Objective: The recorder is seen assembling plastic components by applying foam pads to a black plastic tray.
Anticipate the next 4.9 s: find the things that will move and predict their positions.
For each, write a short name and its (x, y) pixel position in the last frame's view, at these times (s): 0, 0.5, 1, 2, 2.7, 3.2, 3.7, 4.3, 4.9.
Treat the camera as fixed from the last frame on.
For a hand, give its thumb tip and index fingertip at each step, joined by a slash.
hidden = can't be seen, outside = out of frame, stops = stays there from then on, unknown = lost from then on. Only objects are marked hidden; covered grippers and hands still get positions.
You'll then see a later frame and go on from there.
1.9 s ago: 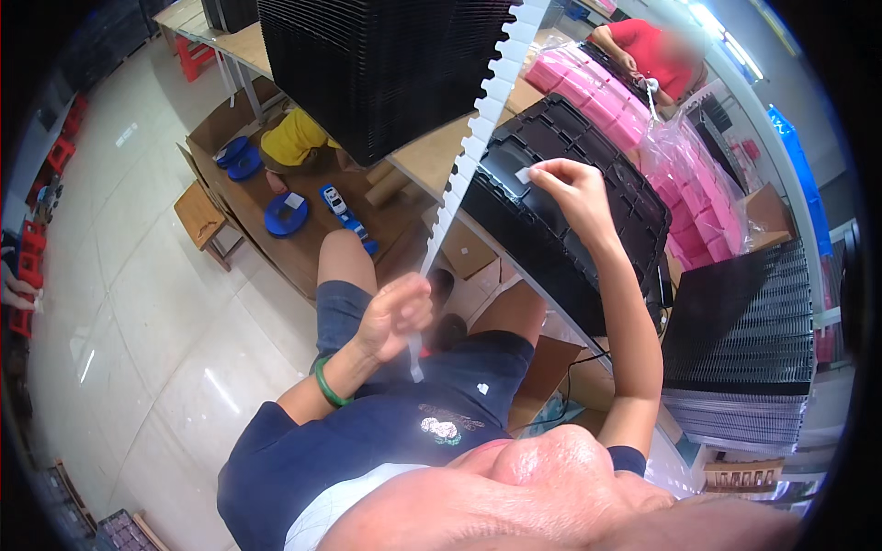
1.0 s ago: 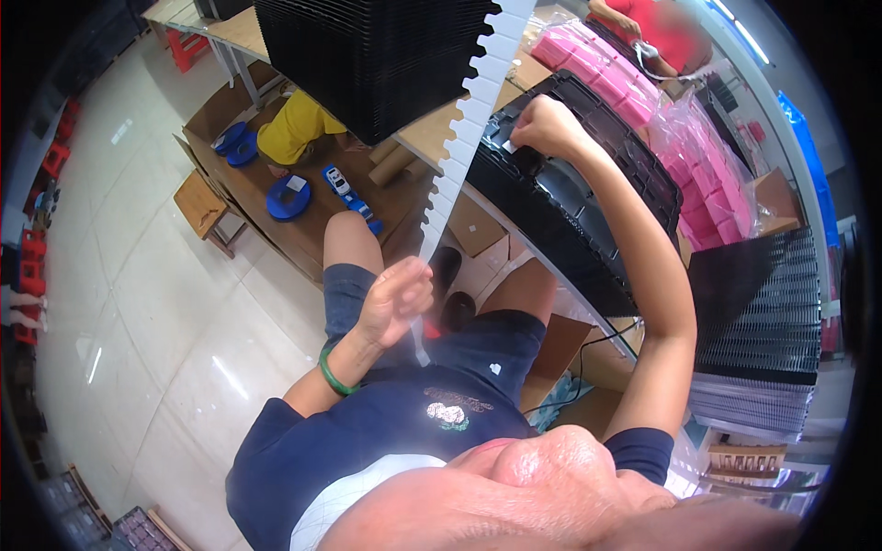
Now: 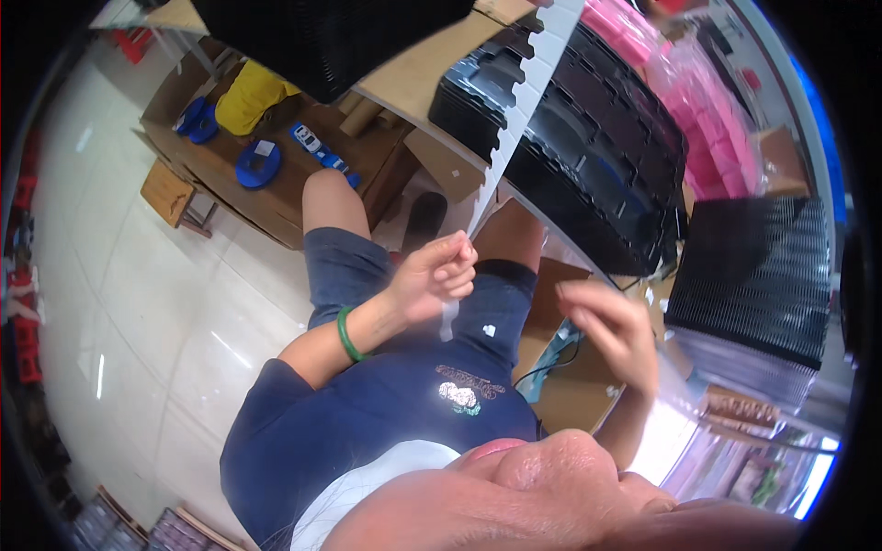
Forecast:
long white notched adhesive strip: (515, 124) (534, 145) (533, 141) (504, 133) (527, 170) (522, 108) (507, 86) (498, 87) (477, 88)
small white adhesive tab: hidden (499, 255) (636, 236) (662, 264) hidden hidden hidden hidden hidden
small white adhesive tab: hidden hidden hidden hidden (544, 228) (674, 143) (663, 139) (665, 137) hidden
left hand: (455, 234)/(460, 259) (479, 271)/(480, 293) (485, 259)/(486, 283) (468, 256)/(472, 276) (483, 253)/(478, 277) (481, 248)/(477, 272) (483, 241)/(480, 256) (468, 236)/(465, 257) (449, 240)/(451, 265)
right hand: (577, 317)/(567, 293) (507, 252)/(497, 243) (645, 237)/(645, 238) (671, 269)/(668, 269) (565, 236)/(560, 228) (682, 147)/(680, 145) (668, 141)/(672, 144) (672, 136)/(675, 134) (668, 130)/(669, 129)

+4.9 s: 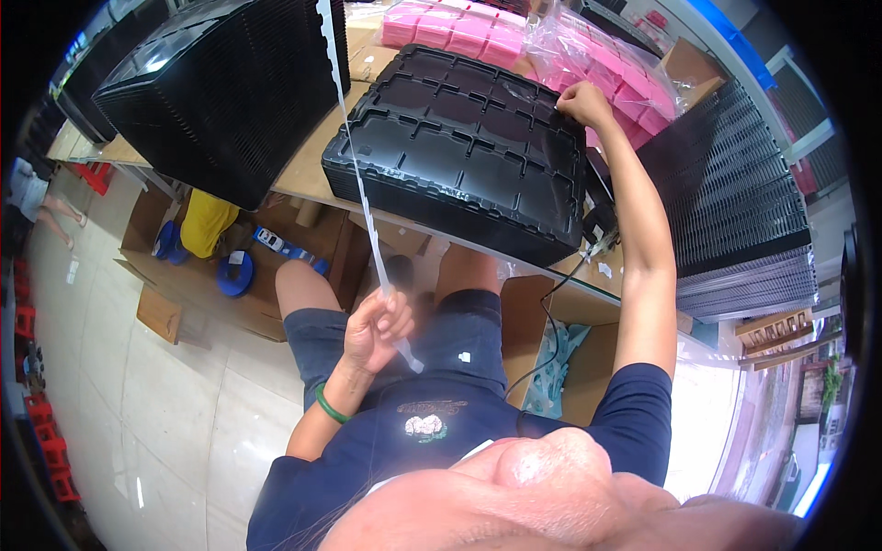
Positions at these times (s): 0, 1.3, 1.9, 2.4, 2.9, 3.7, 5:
long white notched adhesive strip: (353, 154) (371, 138) (361, 124) (366, 128) (358, 133) (335, 131) (307, 154)
small white adhesive tab: hidden (446, 144) (448, 61) (447, 60) (447, 62) (442, 49) (624, 191)
left hand: (378, 290)/(387, 311) (372, 286)/(384, 296) (350, 284)/(357, 291) (349, 276)/(354, 289) (342, 276)/(348, 288) (336, 273)/(343, 281) (312, 244)/(318, 225)
right hand: (565, 103)/(567, 101) (460, 135)/(457, 140) (452, 57)/(457, 57) (450, 58)/(456, 58) (450, 60)/(458, 58) (446, 46)/(447, 48) (634, 185)/(630, 190)

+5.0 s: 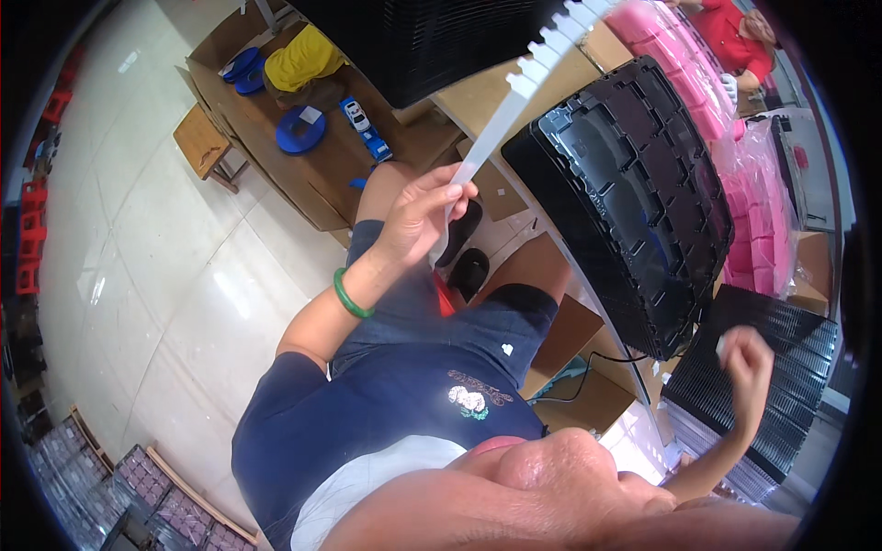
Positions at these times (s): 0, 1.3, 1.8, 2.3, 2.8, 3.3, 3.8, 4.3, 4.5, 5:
long white notched adhesive strip: (518, 96) (575, 19) outside (642, 33) stops
pink foam pad grid sheet: hidden (768, 194) (768, 194) (788, 194) (771, 195) (692, 168) (675, 189) (681, 193) stops
crumpled pink foam pad sheet: hidden hidden hidden hidden (800, 243) (800, 243) (767, 190) (767, 173) (797, 203) (798, 211)
left hand: (452, 187)/(468, 168) (509, 97)/(512, 91) (503, 84)/(504, 77) (783, 245)/(837, 227) (789, 208)/(796, 208) (668, 121)/(672, 127) (647, 125)/(649, 129) (656, 126)/(659, 134) (666, 137)/(668, 147) (676, 154)/(682, 151)
right hand: (730, 348)/(725, 349) (772, 226)/(776, 221) (787, 213)/(787, 213) (827, 246)/(831, 234) (777, 266)/(789, 253) (713, 281)/(722, 272) (755, 233)/(764, 225) (774, 209)/(774, 205) (816, 248)/(812, 249) (800, 261)/(806, 277)

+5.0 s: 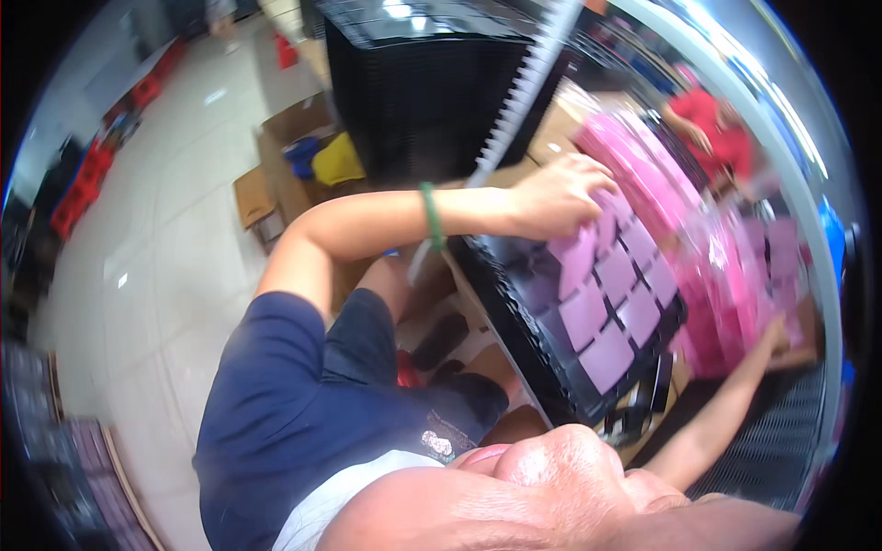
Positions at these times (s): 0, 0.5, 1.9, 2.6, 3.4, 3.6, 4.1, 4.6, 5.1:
pink foam pad grid sheet: (616, 275) (604, 257) (628, 168) (663, 206) (645, 250) (656, 233) (601, 267) (635, 244) (583, 274)
left hand: (577, 225)/(583, 221) (579, 196)/(584, 196) (692, 227)/(708, 165) (584, 119)/(594, 115) (588, 168)/(607, 166) (594, 144)/(606, 142) (507, 203)/(544, 202) (549, 157)/(590, 163) (485, 198)/(527, 209)
right hand: (784, 319)/(794, 333) (777, 306)/(783, 298) (703, 212)/(707, 204) (723, 267)/(730, 258) (694, 350)/(699, 334) (701, 329)/(707, 316) (627, 391)/(638, 372) (694, 381)/(707, 359) (612, 403)/(620, 388)

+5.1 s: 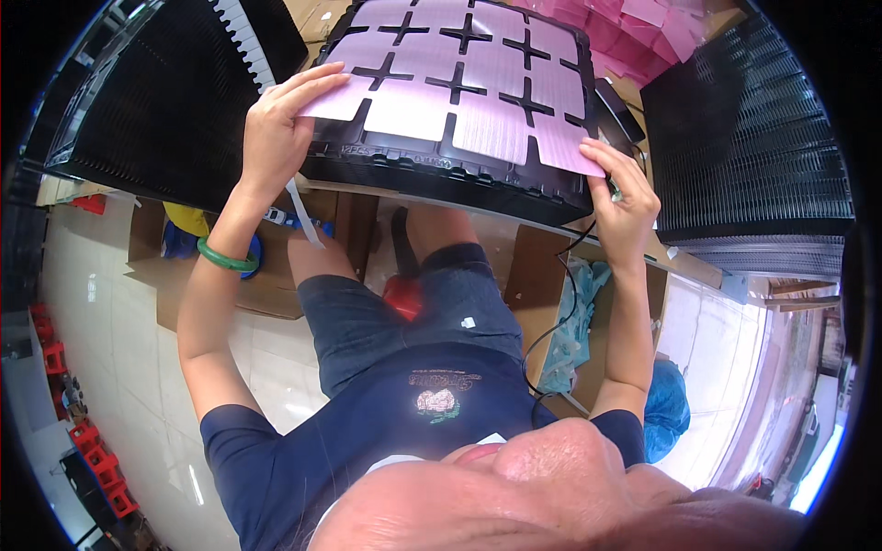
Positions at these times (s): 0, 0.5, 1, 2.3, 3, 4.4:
pink foam pad grid sheet: (458, 80) (460, 81) (457, 51) outside (474, 58) (459, 69)
left hand: (300, 106)/(343, 76) (302, 104)/(347, 72) (320, 53)/(350, 28) outside (334, 80)/(366, 56) (321, 95)/(349, 70)
right hand: (593, 170)/(588, 150) (591, 170)/(583, 148) (598, 126)/(591, 107) (630, 46)/(627, 32) (587, 136)/(587, 123) (582, 168)/(579, 151)

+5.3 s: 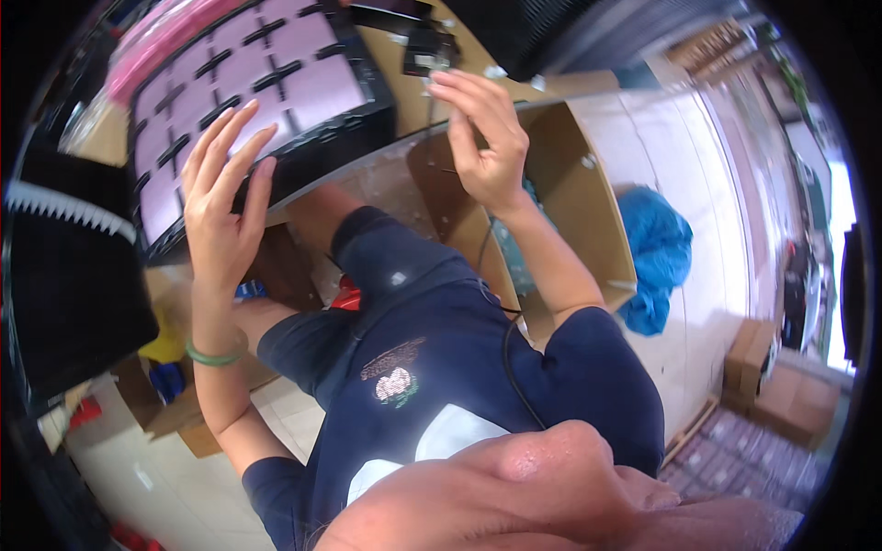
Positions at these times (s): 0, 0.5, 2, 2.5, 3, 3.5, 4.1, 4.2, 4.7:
open cardboard box with teal scraps: (531, 207) (526, 222) (617, 259) (616, 201) (606, 202) (608, 203) (594, 232) (585, 257) (564, 274)
left hand: (265, 163)/(274, 131) (337, 140)/(341, 101) (328, 140)/(339, 111) (319, 140)/(327, 119) (310, 141)/(314, 120) (310, 139)/(313, 119) (325, 125)/(321, 109) (349, 111)/(344, 98) (293, 149)/(302, 117)
right hand: (457, 114)/(437, 93) (471, 250)/(480, 238) (596, 254)/(604, 251) (575, 182)/(578, 178) (554, 209)/(584, 196) (555, 207)/(561, 192) (538, 289)/(543, 270) (521, 337)/(525, 319) (486, 279)/(497, 255)

